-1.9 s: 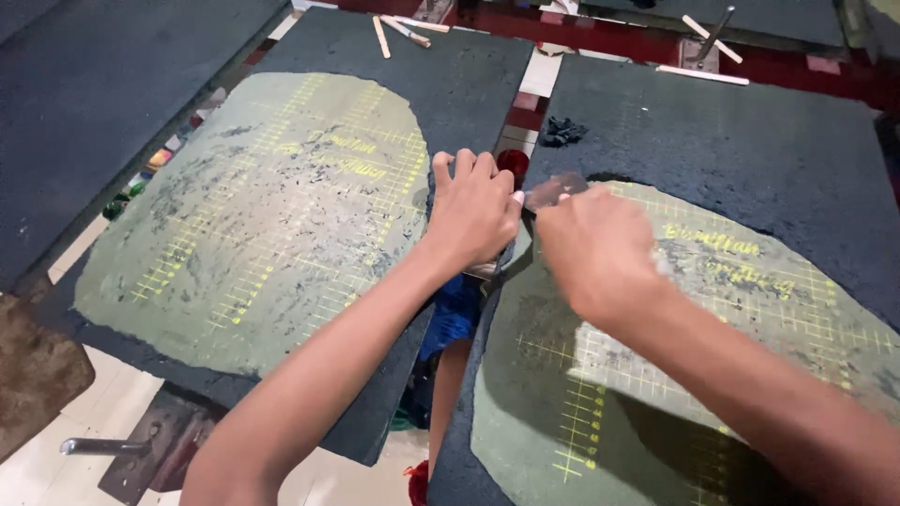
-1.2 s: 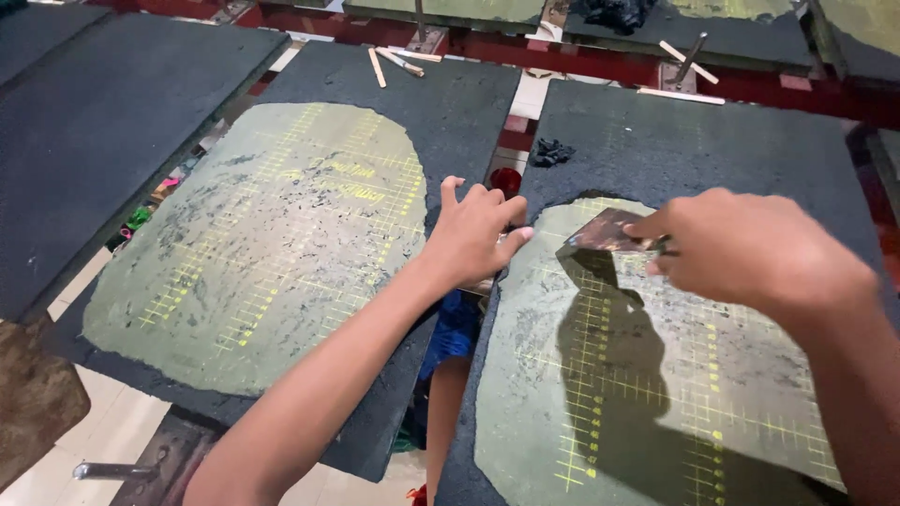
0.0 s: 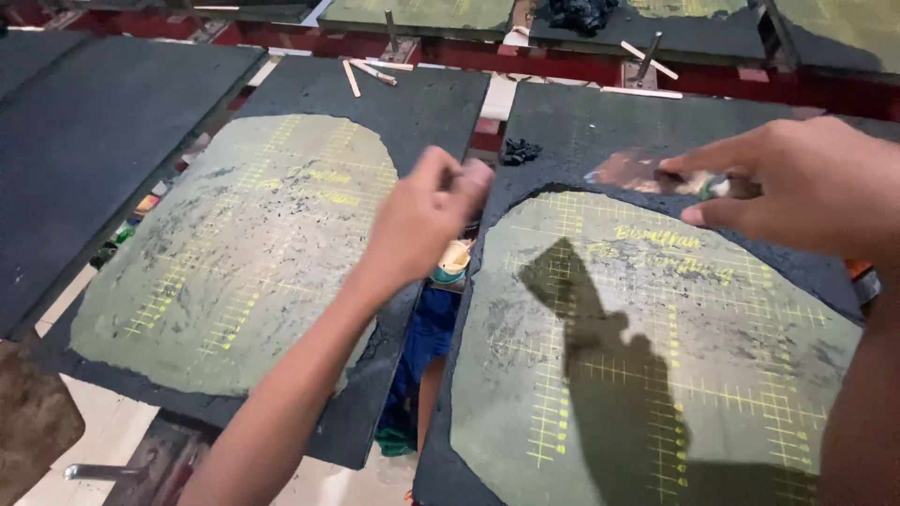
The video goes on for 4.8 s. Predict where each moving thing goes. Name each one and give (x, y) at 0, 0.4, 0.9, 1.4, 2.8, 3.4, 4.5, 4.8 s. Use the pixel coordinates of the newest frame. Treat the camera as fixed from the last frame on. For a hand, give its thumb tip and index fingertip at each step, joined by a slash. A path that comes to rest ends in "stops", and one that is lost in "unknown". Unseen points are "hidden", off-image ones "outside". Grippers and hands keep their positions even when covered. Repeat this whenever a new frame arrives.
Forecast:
metal scraper with whitish handle: (692, 181) (710, 171) (722, 162) (773, 151) (610, 204) (602, 209) (607, 219) (593, 226)
left hand: (489, 168)/(469, 197) (541, 212)/(509, 202) (567, 143)/(543, 146) (548, 145)/(530, 145) (561, 171)/(550, 178) (561, 167)/(550, 176) stops
right hand: (685, 221)/(664, 164) (698, 211)/(677, 151) (716, 201)/(692, 136) (765, 189)/(743, 123) (611, 220)/(603, 203) (613, 232)/(599, 218) (616, 239)/(598, 225) (608, 244)/(587, 232)

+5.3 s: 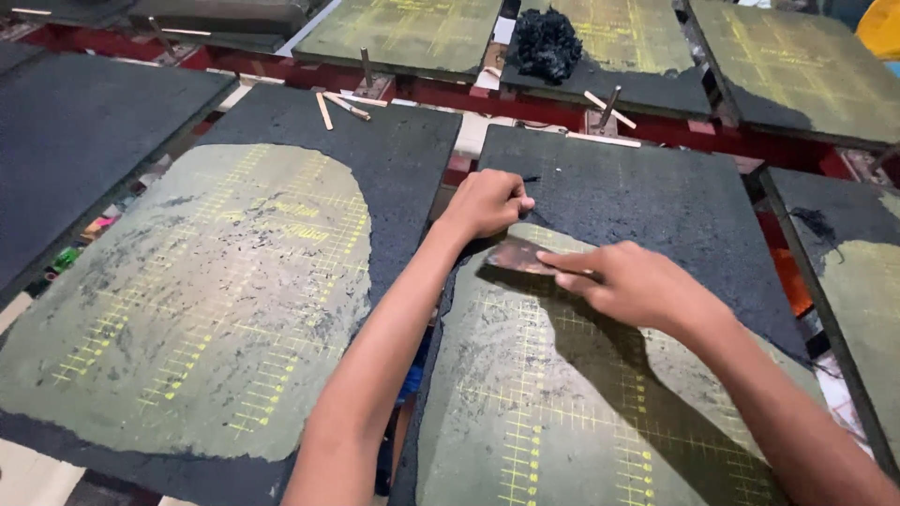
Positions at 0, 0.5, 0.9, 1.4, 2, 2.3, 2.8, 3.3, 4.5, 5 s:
metal scraper with whitish handle: (551, 264) (567, 265) (581, 270) (563, 267) (569, 244) (544, 253) (541, 245) (658, 289) (631, 302) (584, 215)
left hand: (531, 203)/(519, 209) (521, 142)/(510, 154) (539, 242)/(505, 231) (509, 221)/(494, 225) (508, 217)/(496, 224) (507, 216)/(497, 223) (508, 213)/(494, 220) (517, 224)/(487, 216) (553, 219)/(553, 206) (557, 162)/(549, 180)
right hand: (587, 277)/(570, 261) (578, 286)/(559, 261) (588, 298)/(569, 261) (563, 279)/(555, 259) (571, 249)/(566, 234) (548, 258)/(539, 239) (546, 250)/(545, 240) (653, 293)/(678, 290) (632, 349)/(643, 304) (551, 215)/(563, 217)

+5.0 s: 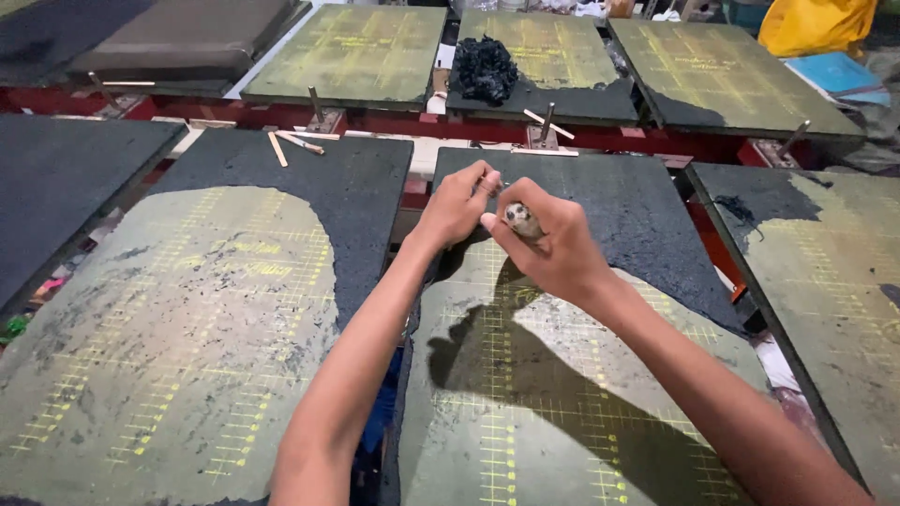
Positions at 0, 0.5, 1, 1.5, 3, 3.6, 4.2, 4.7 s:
metal scraper with whitish handle: (520, 221) (540, 230) (514, 267) (536, 197) (541, 225) (504, 259) (530, 199) (536, 201)
left hand: (498, 175)/(494, 193) (502, 188)/(502, 187) (491, 207)/(500, 199) (476, 213)/(474, 220) (571, 229)/(574, 230) (541, 241)/(557, 224) (572, 211)/(572, 203) (568, 207)/(572, 204)
right hand: (492, 224)/(502, 224) (497, 224)/(520, 247) (483, 247)/(509, 274) (506, 191)/(524, 225) (493, 231)/(499, 235) (499, 241)/(498, 240) (518, 217)/(519, 207) (506, 215)/(508, 204)

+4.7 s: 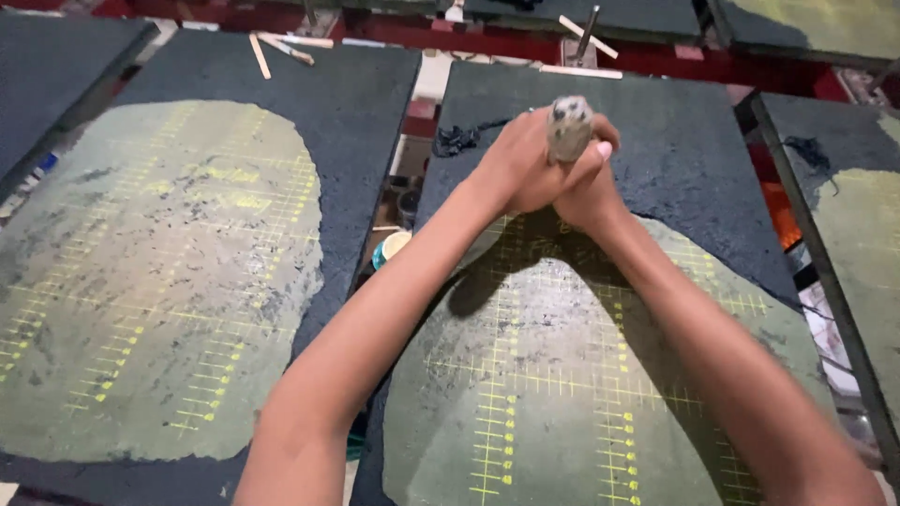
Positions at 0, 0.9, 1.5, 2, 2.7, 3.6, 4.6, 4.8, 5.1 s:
metal scraper with whitish handle: (568, 138) (567, 161) (570, 121) (578, 273) (629, 201) (574, 238) (614, 244) (667, 241) (634, 280)
left hand: (611, 148)/(615, 144) (611, 178)/(594, 150) (623, 149)/(590, 124) (644, 306)/(649, 217) (675, 250)/(692, 171) (576, 249)/(598, 221) (613, 234)/(650, 211) (641, 227)/(703, 199) (640, 248)/(668, 245)
right hand: (529, 154)/(532, 140) (529, 161)/(538, 145) (535, 144)/(546, 127) (601, 268)/(618, 248) (637, 230)/(643, 234) (597, 235)/(603, 213) (631, 235)/(637, 239) (667, 239)/(677, 239) (664, 282)/(663, 272)

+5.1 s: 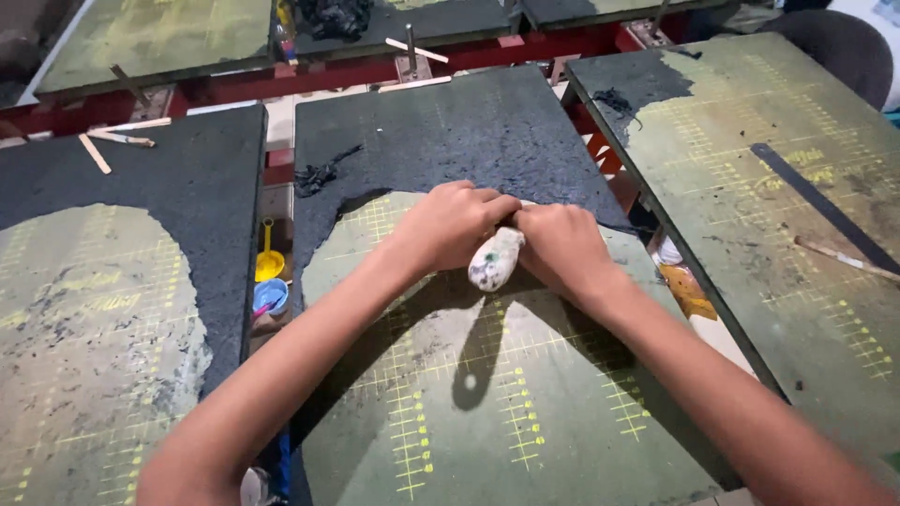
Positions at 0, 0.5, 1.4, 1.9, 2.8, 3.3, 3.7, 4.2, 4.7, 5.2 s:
metal scraper with whitish handle: (501, 250) (498, 193) (515, 218) (566, 260) (619, 238) (632, 262) (675, 245) (662, 268) (692, 235) (640, 259)
left hand: (491, 222)/(511, 212) (498, 203)/(506, 188) (531, 212)/(531, 203) (548, 238)/(569, 222) (592, 239)/(611, 219) (603, 232)/(616, 224) (637, 242)/(654, 222) (591, 254)/(618, 220) (606, 235)/(638, 205) (582, 259)/(610, 222)
right hand: (528, 242)/(525, 235) (526, 207)/(531, 202) (555, 227)/(553, 219) (594, 250)/(600, 257) (642, 261)/(641, 253) (631, 249)/(634, 251) (672, 268)/(673, 255) (642, 233)/(660, 244) (674, 232)/(673, 243) (633, 234)/(640, 238)

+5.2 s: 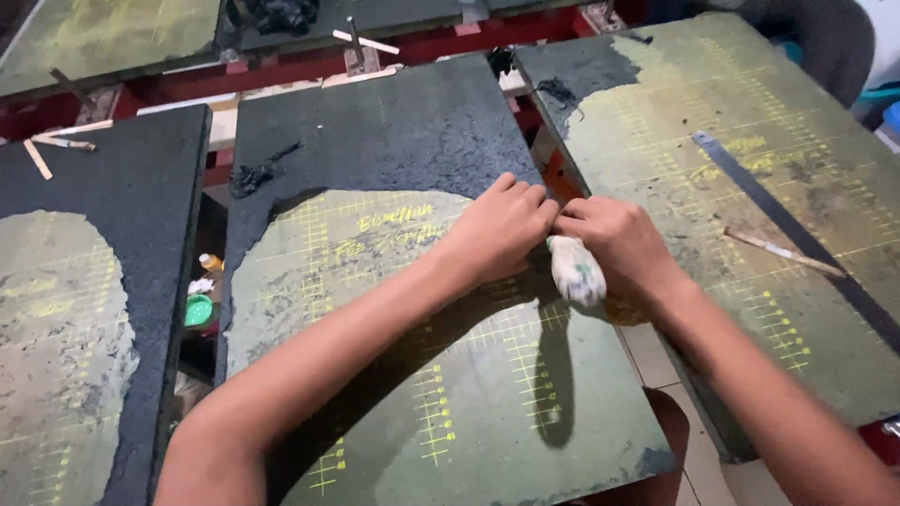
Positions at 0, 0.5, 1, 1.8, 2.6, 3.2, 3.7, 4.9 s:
metal scraper with whitish handle: (568, 257) (577, 229) (592, 232) (600, 228) (569, 229) (588, 223) (596, 218) (707, 138)
left hand: (517, 257)/(538, 220) (521, 245)/(544, 205) (536, 257)/(557, 221) (548, 233)/(558, 204) (528, 253)/(546, 216) (545, 232)/(552, 204) (540, 247)/(552, 224) (526, 196)/(517, 179)
right hand: (560, 232)/(567, 236) (574, 233)/(569, 225) (605, 248)/(581, 235) (589, 236)/(573, 226) (588, 249)/(575, 228) (579, 231)/(578, 232) (595, 244)/(590, 239) (623, 158)/(648, 147)

